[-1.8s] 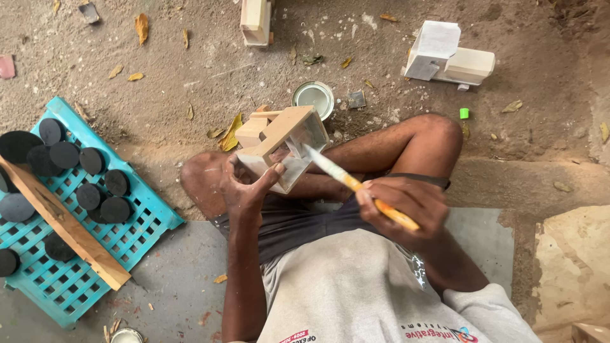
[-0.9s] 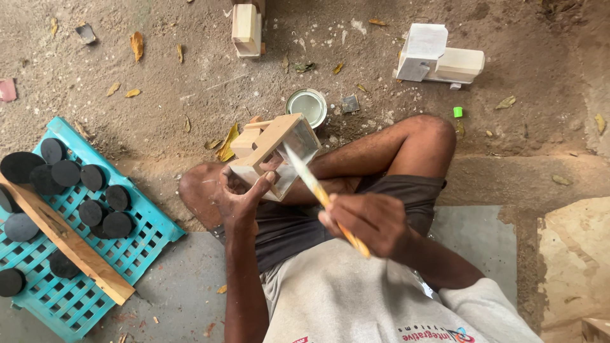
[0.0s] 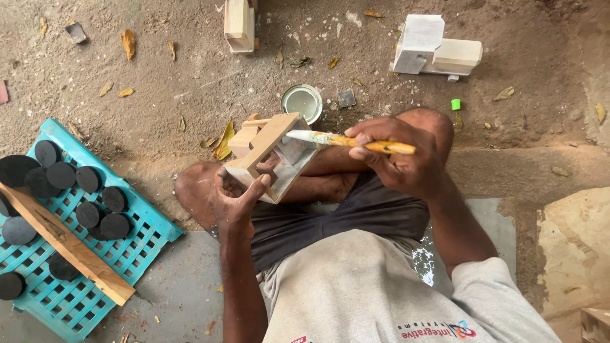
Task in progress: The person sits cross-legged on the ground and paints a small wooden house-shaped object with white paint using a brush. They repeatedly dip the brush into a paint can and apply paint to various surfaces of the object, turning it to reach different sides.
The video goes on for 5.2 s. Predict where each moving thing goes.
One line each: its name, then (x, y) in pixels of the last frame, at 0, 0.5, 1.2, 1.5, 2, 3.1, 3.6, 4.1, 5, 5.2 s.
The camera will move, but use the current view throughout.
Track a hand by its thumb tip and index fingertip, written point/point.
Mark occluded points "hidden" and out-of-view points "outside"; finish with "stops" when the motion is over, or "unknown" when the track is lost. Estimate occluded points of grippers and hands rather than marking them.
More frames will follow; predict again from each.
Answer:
partly painted wooden toy truck body: (271, 155) (270, 155) (270, 155) (271, 155) (260, 147) (288, 150) (283, 150) (295, 157) (310, 155) (307, 142)
yellow-handled paintbrush: (350, 142) (363, 169) (352, 171) (353, 176) (383, 135) (284, 102) (264, 111) (304, 69) (311, 39) (323, 34)
left hand: (264, 180)/(241, 161) (264, 179)/(241, 160) (257, 183)/(234, 163) (258, 183)/(238, 162) (240, 176)/(225, 161) (256, 175)/(256, 162) (249, 172)/(255, 158) (229, 185)/(233, 163) (295, 187)/(336, 152) (293, 182)/(334, 148)
right hand: (356, 154)/(363, 140) (372, 186)/(378, 173) (365, 189)/(372, 179) (367, 194)/(376, 185) (403, 175)/(408, 168) (301, 171)/(305, 168) (296, 175)/(296, 175) (316, 174)/(326, 140) (318, 140)/(338, 91) (334, 118)/(348, 83)

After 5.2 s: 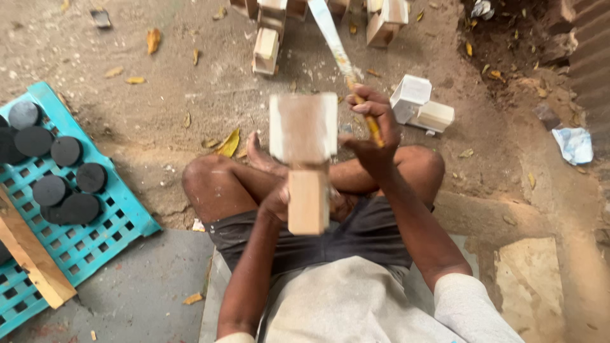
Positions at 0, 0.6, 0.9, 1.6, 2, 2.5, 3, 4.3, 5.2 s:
partly painted wooden toy truck body: (305, 161) (252, 151) (276, 157) (273, 156) (274, 158) (275, 158) (272, 154) (277, 154) (279, 156)
yellow-handled paintbrush: (345, 67) (356, 123) (344, 128) (328, 134) (325, 132) (333, 129) (352, 133) (373, 176) (325, 163)
left hand: (287, 195)/(326, 173) (243, 182)/(282, 170) (260, 175)/(284, 167) (259, 176)/(278, 165) (261, 178)/(269, 165) (263, 176)/(279, 168) (260, 174)/(275, 167) (264, 173)/(278, 169) (266, 175)/(277, 170)
right hand: (341, 138)/(356, 111) (371, 129)/(372, 126) (352, 129)/(356, 126) (325, 134)/(329, 130) (325, 133)/(328, 130) (332, 128)/(338, 126) (357, 130)/(364, 128) (404, 192)/(408, 184) (340, 175)/(343, 167)

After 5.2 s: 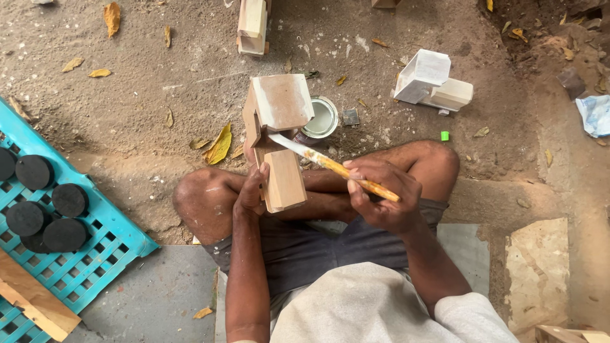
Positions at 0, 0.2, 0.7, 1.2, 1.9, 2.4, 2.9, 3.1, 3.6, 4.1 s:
partly painted wooden toy truck body: (277, 142) (277, 143) (276, 142) (271, 143) (267, 141) stops
yellow-handled paintbrush: (333, 166) (332, 169) (330, 158) (297, 156) (285, 160) (291, 148) (279, 163) (286, 161) (288, 164) (293, 161)
left hand: (265, 166)/(276, 156) (265, 167)/(279, 155) (263, 165)/(276, 155) (258, 165)/(274, 157) (256, 167)/(268, 157) stops
right hand: (350, 178)/(354, 170) (351, 181)/(354, 175) (348, 170)/(353, 161) (304, 171)/(307, 155) (289, 178)/(294, 162) (296, 163)/(305, 145) (285, 185)/(286, 171) (294, 186)/(295, 170) (293, 187)/(298, 166) (294, 177)/(306, 160)

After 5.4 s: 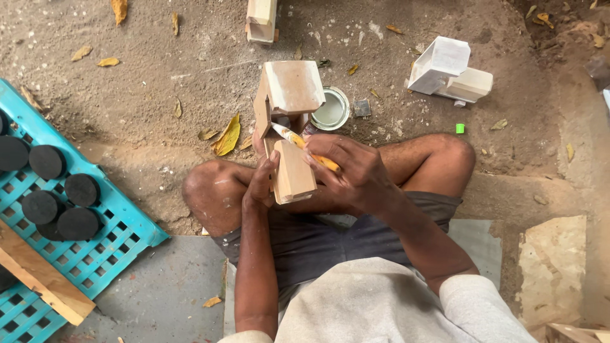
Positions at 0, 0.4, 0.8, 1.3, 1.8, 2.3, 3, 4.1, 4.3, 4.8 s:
partly painted wooden toy truck body: (289, 130) (289, 130) (285, 131) (281, 133) (266, 133) (260, 136) (266, 139) (275, 139) stops
yellow-handled paintbrush: (305, 146) (307, 153) (312, 162) (304, 156) (399, 177) (367, 120) (340, 116) (329, 104) (341, 108) (340, 109)
left hand: (275, 154)/(286, 144) (275, 154)/(279, 136) (273, 155)/(287, 147) (267, 158)/(282, 149) (240, 150)/(289, 150) (236, 149)/(287, 157) (241, 151)/(288, 158) (249, 148)/(281, 148) (251, 147)/(283, 148) (249, 148)/(291, 153)
right hand: (309, 160)/(311, 147) (316, 174)/(317, 161) (321, 185)/(325, 169) (309, 183)/(314, 167) (418, 196)/(426, 186) (378, 122)/(385, 115) (337, 117)/(341, 111) (324, 106)/(329, 101) (337, 107)/(343, 105) (336, 108)/(343, 105)

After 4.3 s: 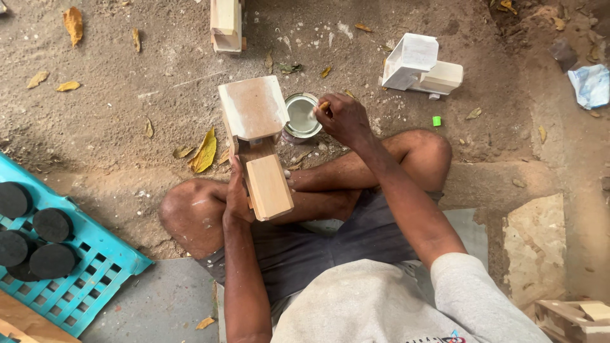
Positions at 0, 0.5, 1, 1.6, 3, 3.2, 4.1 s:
partly painted wooden toy truck body: (256, 146) (257, 145) (257, 142) (260, 137) (266, 139) stops
yellow-handled paintbrush: (319, 110) (319, 110) (335, 107) (341, 114) (356, 167) (340, 163) (312, 161)
right hand: (315, 109)/(321, 106) (315, 110)/(322, 106) (342, 103)/(348, 99) (352, 124)/(351, 115) (381, 185)/(388, 174) (360, 180)/(364, 167) (318, 180)/(324, 163)

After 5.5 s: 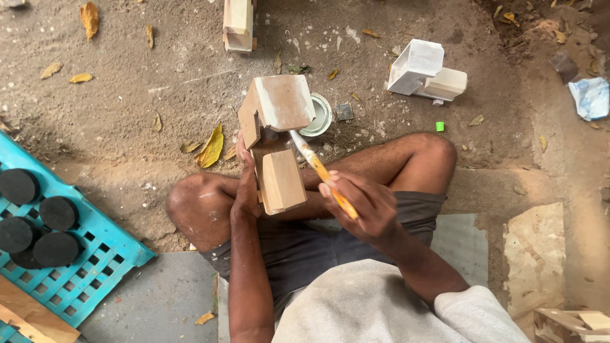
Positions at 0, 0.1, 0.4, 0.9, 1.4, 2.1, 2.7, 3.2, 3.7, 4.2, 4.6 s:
partly painted wooden toy truck body: (275, 143) (276, 142) (277, 143) (276, 144) (275, 143) (275, 143) (273, 142) (268, 140) (266, 142) (261, 145) (245, 149)
yellow-handled paintbrush: (323, 173) (329, 176) (322, 170) (307, 175) (316, 171) (315, 172) (301, 164) (317, 164) (314, 172) (343, 170) (313, 165)
left hand: (243, 154)/(243, 129) (242, 153)/(243, 129) (242, 153)/(243, 130) (242, 153)/(244, 130) (240, 154)/(244, 129) (241, 153)/(244, 130) (237, 154)/(244, 130) (232, 153)/(252, 137) (229, 156)/(263, 144) (223, 161)/(273, 158) (210, 166)/(267, 167)
right hand: (322, 192)/(336, 180) (332, 194)/(347, 186) (328, 187)/(339, 176) (306, 198)/(316, 190) (318, 197)/(322, 186) (325, 194)/(337, 184) (311, 189)/(317, 173) (322, 183)/(334, 172) (327, 193)/(335, 184) (361, 178)/(371, 170) (318, 173)/(330, 160)

